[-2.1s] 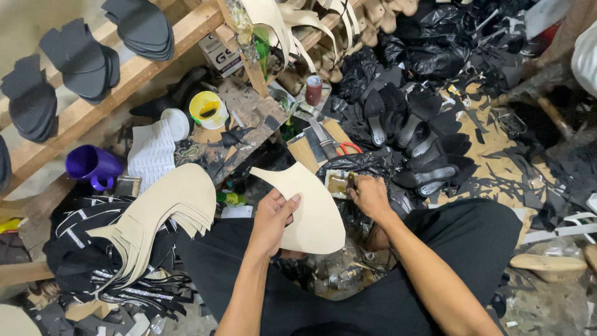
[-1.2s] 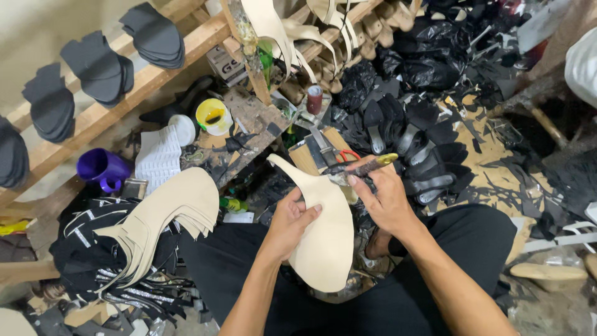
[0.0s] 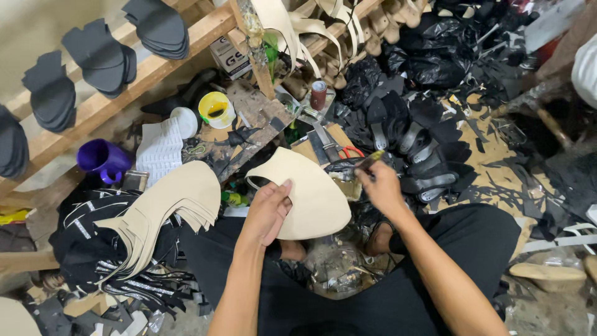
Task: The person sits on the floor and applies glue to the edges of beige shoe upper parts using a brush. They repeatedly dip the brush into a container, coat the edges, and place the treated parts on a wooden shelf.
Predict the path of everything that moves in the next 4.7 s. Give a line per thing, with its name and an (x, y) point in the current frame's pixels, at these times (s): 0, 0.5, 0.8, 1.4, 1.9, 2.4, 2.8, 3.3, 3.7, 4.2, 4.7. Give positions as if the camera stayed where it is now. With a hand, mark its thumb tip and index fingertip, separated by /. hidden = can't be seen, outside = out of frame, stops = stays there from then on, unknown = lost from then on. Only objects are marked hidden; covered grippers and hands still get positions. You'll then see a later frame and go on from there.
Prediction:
glue brush with yellow-tipped handle: (365, 164) (359, 179) (382, 160) (388, 154) (384, 168) (394, 169) (385, 165) (383, 165) (364, 182) (361, 184) (391, 170)
beige shoe upper with strap: (308, 193) (312, 187) (319, 183) (335, 188) (325, 181) (325, 175) (321, 171) (316, 168) (307, 159) (303, 159) (314, 157)
left hand: (289, 181)/(292, 184) (300, 187)/(302, 174) (312, 190)/(314, 175) (327, 199)/(332, 184) (319, 192)/(321, 179) (318, 182)/(318, 173) (317, 179)/(319, 171) (310, 175)/(309, 165) (308, 178)/(308, 171) (312, 179)/(310, 173) (325, 180)/(321, 170)
right hand: (356, 171)/(358, 167) (352, 189)/(359, 188) (369, 174)/(375, 174) (379, 163)/(375, 155) (378, 180)/(376, 172) (384, 174)/(383, 166) (378, 171)/(380, 166) (377, 175)/(376, 168) (356, 185)/(363, 180) (357, 196)/(364, 192) (376, 168)/(380, 159)

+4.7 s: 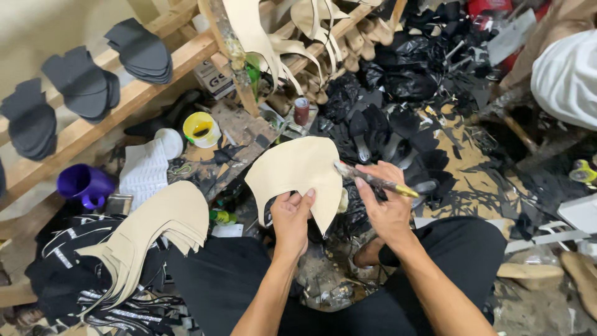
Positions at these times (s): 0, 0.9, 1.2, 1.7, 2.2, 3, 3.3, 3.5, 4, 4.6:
glue brush with yellow-tipped handle: (375, 181) (381, 176) (378, 199) (376, 182) (348, 227) (376, 152) (371, 173) (358, 215) (408, 171) (400, 133)
beige shoe upper with strap: (300, 172) (299, 167) (293, 166) (301, 164) (291, 161) (309, 168) (300, 161) (294, 156) (298, 155) (341, 158)
left hand: (312, 193)/(308, 183) (319, 194)/(307, 178) (315, 189)/(306, 178) (321, 188)/(313, 181) (314, 182)/(307, 179) (327, 196)/(320, 186) (321, 186)/(313, 179) (316, 179)/(309, 172) (318, 178)/(313, 174) (304, 192)/(307, 197)
right hand: (360, 180)/(363, 171) (363, 180)/(366, 172) (358, 197)/(359, 188) (361, 186)/(361, 178) (345, 224)/(343, 215) (363, 156)/(362, 150) (356, 176)/(356, 168) (346, 213)/(345, 203) (387, 174)/(386, 160) (370, 165)/(391, 114)

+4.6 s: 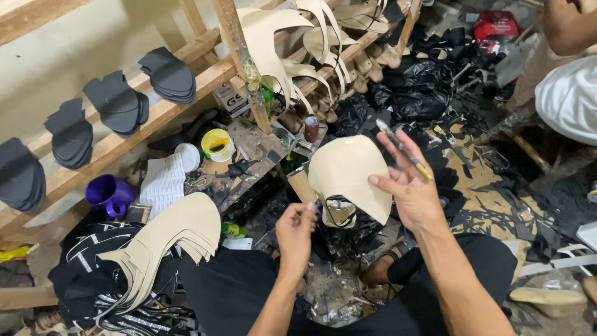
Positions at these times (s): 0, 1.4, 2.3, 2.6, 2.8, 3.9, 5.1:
glue brush with yellow-tipped handle: (404, 149) (355, 195) (360, 186) (370, 169) (368, 170) (350, 210) (353, 224)
beige shoe upper with strap: (348, 173) (298, 131) (299, 128) (334, 177) (334, 191) (293, 191) (296, 184)
left hand: (312, 205)/(315, 210) (300, 141)/(304, 135) (304, 138)/(307, 133) (318, 174)/(331, 168) (333, 194)/(341, 195) (293, 191)/(294, 197) (305, 188)/(304, 191)
right hand: (375, 179)/(396, 131) (329, 227)/(361, 170) (334, 217)/(366, 159) (342, 204)/(377, 143) (341, 203)/(375, 141) (346, 217)/(354, 213) (341, 227)/(337, 218)

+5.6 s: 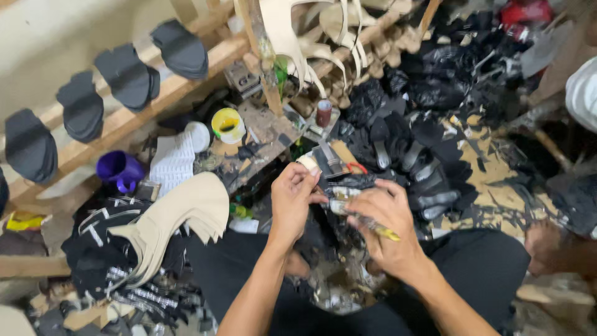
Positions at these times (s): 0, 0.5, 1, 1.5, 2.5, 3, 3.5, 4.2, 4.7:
glue brush with yellow-tipped handle: (366, 221) (364, 155) (363, 168) (358, 215) hidden hidden (386, 162) (375, 202) (371, 208)
beige shoe upper with strap: (309, 165) (330, 174) (338, 192) (303, 158) outside outside outside hidden hidden
left hand: (315, 172)/(312, 176) (342, 189)/(334, 186) (329, 192)/(335, 189) (304, 167)/(313, 163) outside outside outside (189, 232)/(171, 225) (168, 233)/(154, 227)
right hand: (353, 221)/(351, 211) (346, 174)/(357, 133) (343, 206)/(365, 141) (345, 235)/(370, 188) unknown

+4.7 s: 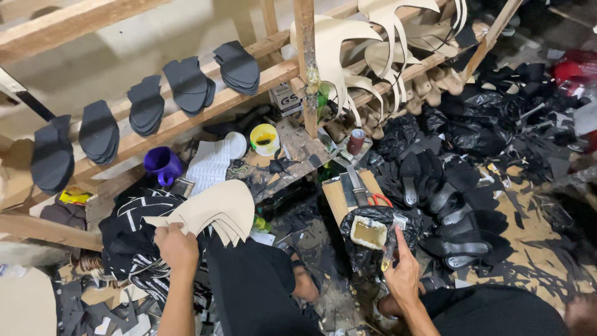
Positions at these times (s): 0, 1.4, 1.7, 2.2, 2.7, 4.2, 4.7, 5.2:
glue brush with yellow-tipped handle: (392, 243) (418, 232) (415, 256) (402, 270) (414, 255) (406, 195) (386, 221) (402, 217)
beige shoe upper with strap: (210, 204) (356, 252) (362, 273) (353, 283) (334, 251) (334, 261) (344, 258) (347, 247)
left hand: (190, 230)/(179, 222) (310, 217)/(312, 213) (322, 205)/(333, 200) (326, 189)/(331, 176) (343, 223)/(350, 212) (347, 232)/(357, 220) (298, 170)/(320, 163) (340, 231)/(346, 221)
right hand: (385, 251)/(400, 226) (380, 252)/(436, 209) (377, 274)/(433, 233) (371, 290)/(415, 247) (397, 243)/(403, 225) (397, 196)/(395, 192) (363, 248)/(383, 198) (391, 215)/(390, 207)

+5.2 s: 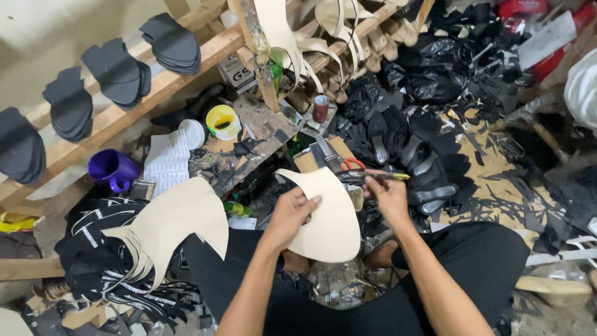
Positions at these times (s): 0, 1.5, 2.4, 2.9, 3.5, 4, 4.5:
glue brush with yellow-tipped handle: (376, 176) (370, 171) (369, 185) (359, 177) (366, 181) (366, 185) (358, 196)
beige shoe upper with strap: (328, 217) (326, 231) (320, 226) (330, 231) (328, 225) (310, 199) (311, 198)
left hand: (319, 202)/(323, 191) (323, 210)/(326, 192) (315, 203)/(318, 188) (326, 207)/(328, 194) (319, 201)/(322, 188) (291, 196)/(296, 188) (299, 201)/(300, 189)
right hand: (366, 177)/(363, 169) (355, 181)/(354, 176) (358, 195)/(357, 189) (352, 183)/(349, 175) (355, 189)/(352, 183) (357, 192)/(360, 185) (357, 204)/(362, 200)

